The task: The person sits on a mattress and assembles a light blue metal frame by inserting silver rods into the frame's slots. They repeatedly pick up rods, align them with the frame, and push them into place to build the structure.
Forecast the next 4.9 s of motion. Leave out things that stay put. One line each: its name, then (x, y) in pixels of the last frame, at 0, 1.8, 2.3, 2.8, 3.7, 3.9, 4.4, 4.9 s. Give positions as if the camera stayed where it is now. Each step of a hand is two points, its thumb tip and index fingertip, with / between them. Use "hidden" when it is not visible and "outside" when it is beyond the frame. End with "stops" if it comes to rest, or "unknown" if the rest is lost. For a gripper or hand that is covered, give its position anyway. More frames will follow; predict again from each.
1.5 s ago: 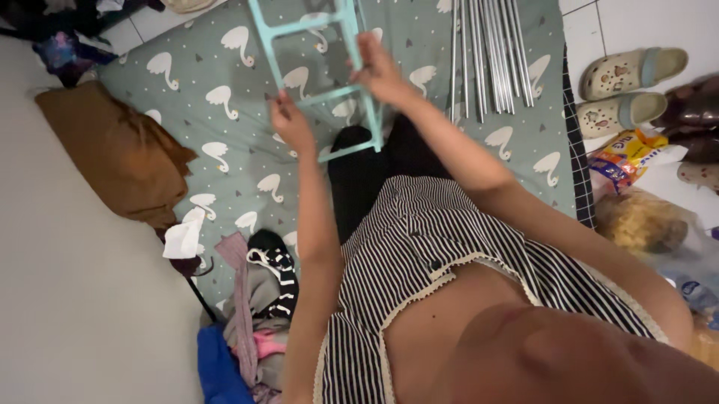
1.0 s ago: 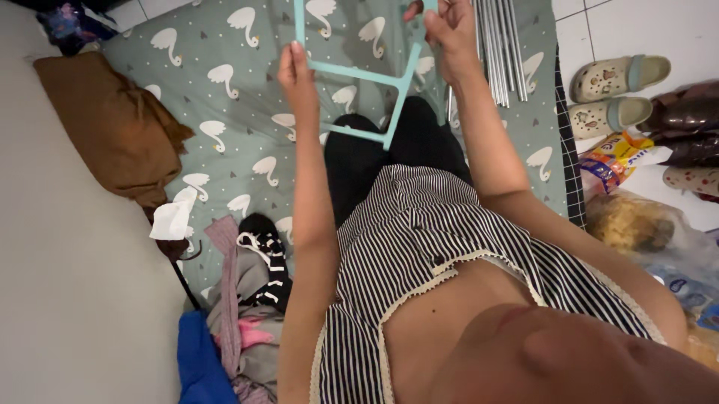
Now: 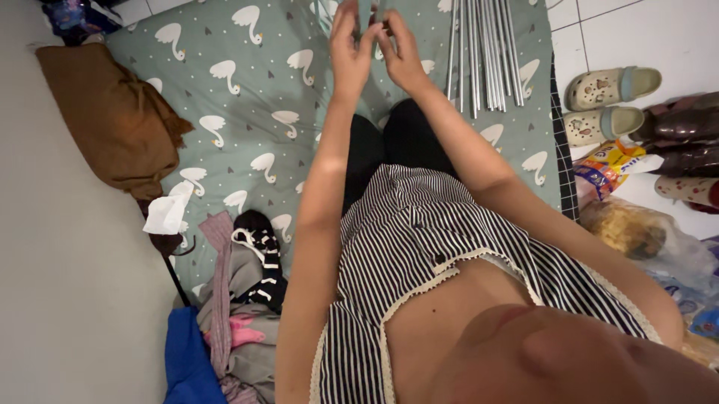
light blue ladder-shaped side frame: (362, 22) (287, 38) (296, 45) (292, 45) (317, 31) (324, 29) (329, 22) (372, 6)
light blue ladder-shaped side frame: (373, 22) (431, 35) (440, 33) (395, 27) (353, 43) stops
left hand: (376, 24)/(360, 1) (320, 53)/(308, 45) (327, 83)/(301, 67) (324, 93)/(320, 94) (336, 86)/(334, 80) (344, 83)/(343, 78) (368, 74)/(342, 50) (376, 74)/(386, 77)
right hand: (378, 35)/(380, 21) (451, 20)/(465, 20) (451, 38)/(462, 28) (474, 4)/(473, 9) (395, 35)/(386, 42) (386, 61)/(371, 70) (377, 82)/(365, 75) (406, 60)/(403, 66)

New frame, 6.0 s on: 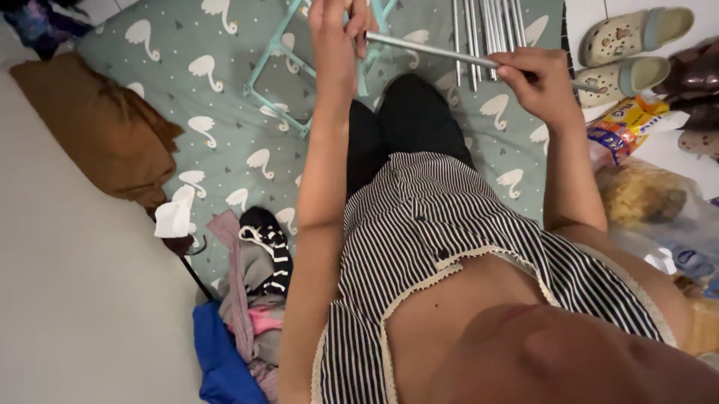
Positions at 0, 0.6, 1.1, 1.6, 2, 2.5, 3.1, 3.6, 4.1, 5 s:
light blue ladder-shaped side frame: (357, 22) (353, 46) (357, 53) (357, 70) (351, 80) (355, 89) (355, 89) (364, 85) (324, 10) (222, 1)
silver metal rod: (477, 61) (489, 82) (500, 87) (530, 77) (524, 84) (494, 91) (508, 84) (529, 64) (504, 74) (427, 38)
left hand: outside/(352, 22) outside/(346, 21) outside/(350, 21) outside/(358, 37) (355, 1)/(356, 38) (365, 2)/(366, 37) outside/(360, 38) (358, 4)/(370, 30) (332, 1)/(351, 24) (310, 69)/(273, 60)
right hand: (499, 69)/(495, 57) (502, 85)/(498, 77) (509, 90)/(503, 85) (530, 75)/(525, 64) (519, 82)/(523, 78) (497, 93)/(502, 91) (492, 83)/(504, 92) (497, 65)/(524, 66) (475, 74)/(494, 79) (447, 49)/(457, 27)

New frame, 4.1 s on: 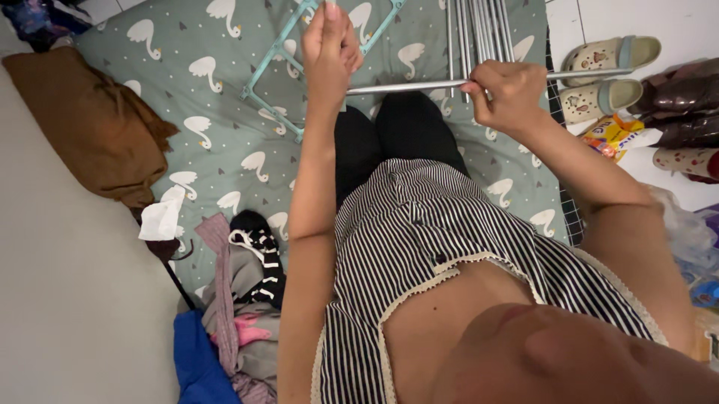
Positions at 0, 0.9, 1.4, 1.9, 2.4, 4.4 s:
light blue ladder-shaped side frame: (320, 17) (223, 8) outside outside outside outside
light blue ladder-shaped side frame: (306, 50) (306, 50) (334, 26) (393, 12) outside hidden
silver metal rod: (489, 82) (417, 48) (397, 31) (405, 31) (440, 37) (462, 74)
left hand: (328, 8)/(345, 32) (306, 74)/(270, 66) (254, 77)/(232, 76) (258, 72)/(236, 72) (288, 68)/(275, 78) (543, 39)/(538, 36)
right hand: (462, 81)/(479, 87) (435, 58)/(445, 39) (329, 79)/(330, 92) outside/(424, 7) outside unknown

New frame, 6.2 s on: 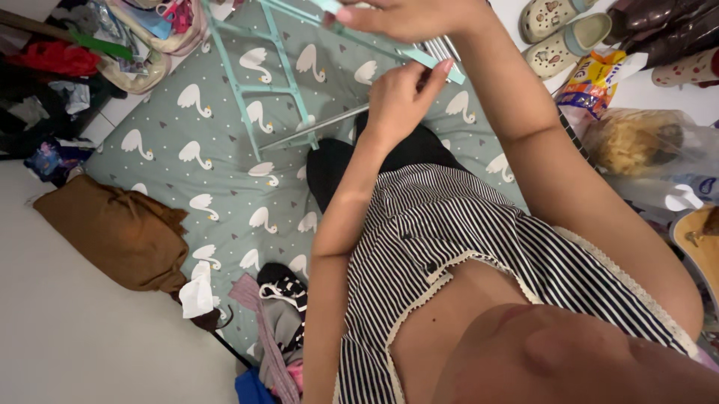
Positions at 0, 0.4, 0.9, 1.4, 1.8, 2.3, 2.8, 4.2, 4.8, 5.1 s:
light blue ladder-shaped side frame: (261, 67) (259, 69) (274, 86) (261, 93) (256, 93) (259, 126) (255, 133) (223, 155) stops
light blue ladder-shaped side frame: (343, 25) (355, 29) (275, 52) (321, 39) (377, 29) (394, 28) (412, 30) (432, 71) (437, 75) (438, 75)
silver metal rod: (354, 112) (355, 117) (367, 119) (351, 127) (350, 123) (344, 131) (335, 131) (305, 131) stops
left hand: (447, 69)/(430, 83) (430, 65)/(423, 67) (417, 62)/(416, 67) (427, 61)/(424, 59) (429, 59)/(422, 62) (431, 58)/(422, 70) (433, 55)/(424, 66) (429, 54)/(422, 56) (429, 47)/(416, 55) (425, 48)/(412, 55)
right hand: (340, 8)/(345, 24) (431, 74)/(409, 48) (448, 35)/(396, 46) (455, 22)/(413, 33) (467, 24)/(431, 28) (464, 37)/(440, 33) (467, 35)/(447, 24) (463, 60)/(433, 42) (455, 57)/(436, 36) (455, 49)/(434, 38)

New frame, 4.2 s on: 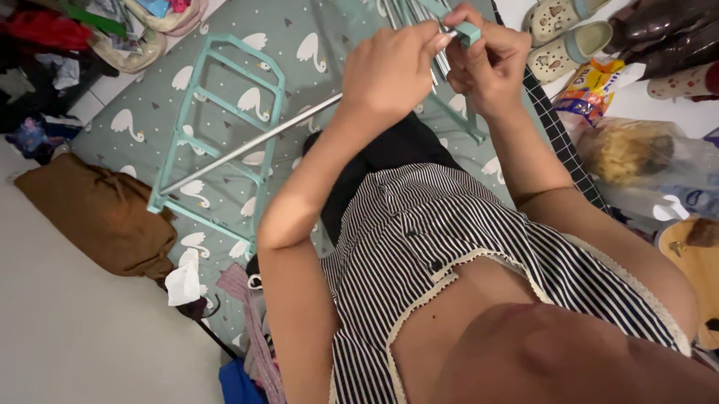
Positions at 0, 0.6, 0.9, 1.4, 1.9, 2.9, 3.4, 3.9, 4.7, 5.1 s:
light blue ladder-shaped side frame: (222, 135) (225, 139) (226, 138) (229, 139) (219, 137) (256, 76) (268, 71) (213, 98) (102, 103) (120, 105)
light blue ladder-shaped side frame: (444, 56) (448, 61) (449, 61) (443, 49) (444, 59) (374, 41) (419, 53) (443, 36) stops
silver metal rod: (309, 113) (311, 115) (312, 116) (314, 117) (305, 122) (359, 118) (379, 120) (345, 120) (313, 134) (307, 138)
left hand: (441, 39)/(433, 41) (441, 32)/(427, 40) (437, 32)/(423, 39) (437, 32)/(425, 40) (432, 46)/(422, 54) (448, 60)/(442, 62) (432, 68)/(425, 98) (447, 66)/(426, 79) (441, 80)/(405, 88) (437, 89)/(409, 88)
right hand: (476, 45)/(445, 26) (468, 42)/(448, 20) (469, 33)/(446, 23) (470, 35)/(445, 22) (456, 58)/(438, 35) (478, 36)/(423, 24) (472, 32)/(448, 56) (458, 15)/(461, 39) (451, 22)/(463, 38) (453, 32)/(457, 49)

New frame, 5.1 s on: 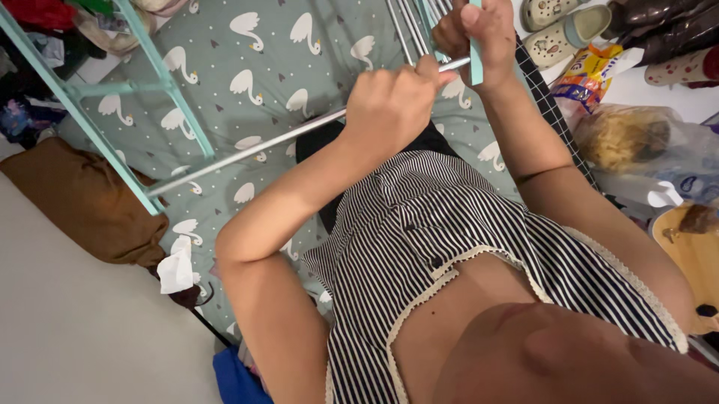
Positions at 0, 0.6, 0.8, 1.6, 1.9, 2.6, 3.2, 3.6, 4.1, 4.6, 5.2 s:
light blue ladder-shaped side frame: (112, 84) (104, 99) (112, 93) (142, 93) (128, 103) (143, 93) (127, 112) (76, 120) (93, 111) (74, 93) (161, 101)
light blue ladder-shaped side frame: (455, 20) (439, 24) (438, 23) (418, 26) (435, 22) (438, 22) (429, 23) (431, 27) (430, 31) (416, 36) (419, 32)
silver metal rod: (311, 125) (304, 138) (309, 133) (315, 124) (308, 142) (307, 133) (310, 140) (290, 151) (293, 146) (255, 135) (290, 133)
left hand: (449, 76)/(420, 74) (449, 81)/(414, 91) (450, 85)/(421, 80) (450, 70)/(424, 51) (451, 78)/(416, 87) (452, 89)/(414, 93) (457, 82)/(417, 89) (453, 84)/(417, 93) (450, 94)/(415, 96) (435, 105)/(406, 93) (417, 86)/(392, 80)
right hand: (467, 15)/(470, 34) (452, 25)/(463, 43) (454, 22)/(463, 42) (457, 6)/(453, 46) (464, 18)/(464, 45) (458, 31)/(451, 51) (459, 19)/(468, 48) (458, 23)/(463, 54) (456, 34)/(457, 61) (420, 56)/(422, 77) (398, 60)/(410, 51)

